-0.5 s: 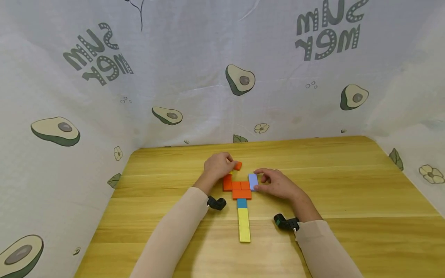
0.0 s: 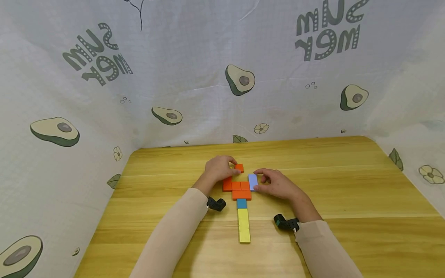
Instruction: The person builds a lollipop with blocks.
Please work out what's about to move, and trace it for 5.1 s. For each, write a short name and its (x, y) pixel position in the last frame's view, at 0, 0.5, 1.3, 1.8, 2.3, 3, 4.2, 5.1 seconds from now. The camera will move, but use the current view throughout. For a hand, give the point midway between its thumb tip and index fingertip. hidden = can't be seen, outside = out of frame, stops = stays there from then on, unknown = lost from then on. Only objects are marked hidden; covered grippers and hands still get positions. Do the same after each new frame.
small red square block: (239, 168) (243, 175) stops
small yellow square block: hidden hidden hidden (228, 170) (228, 165) (230, 165) (237, 173) (236, 176)
left hand: (247, 169) (251, 174) (250, 171) (235, 170) (231, 165) (236, 166) (243, 175) (241, 178)

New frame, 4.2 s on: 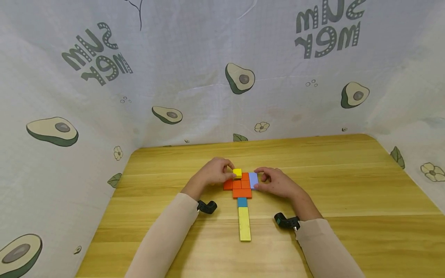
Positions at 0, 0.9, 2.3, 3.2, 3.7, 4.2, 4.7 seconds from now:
orange-yellow rectangular block: hidden hidden (215, 175) (214, 174) (218, 169) (232, 166) (240, 167)
left hand: (243, 174) (242, 177) (220, 181) (218, 180) (222, 173) (236, 167) (243, 167)

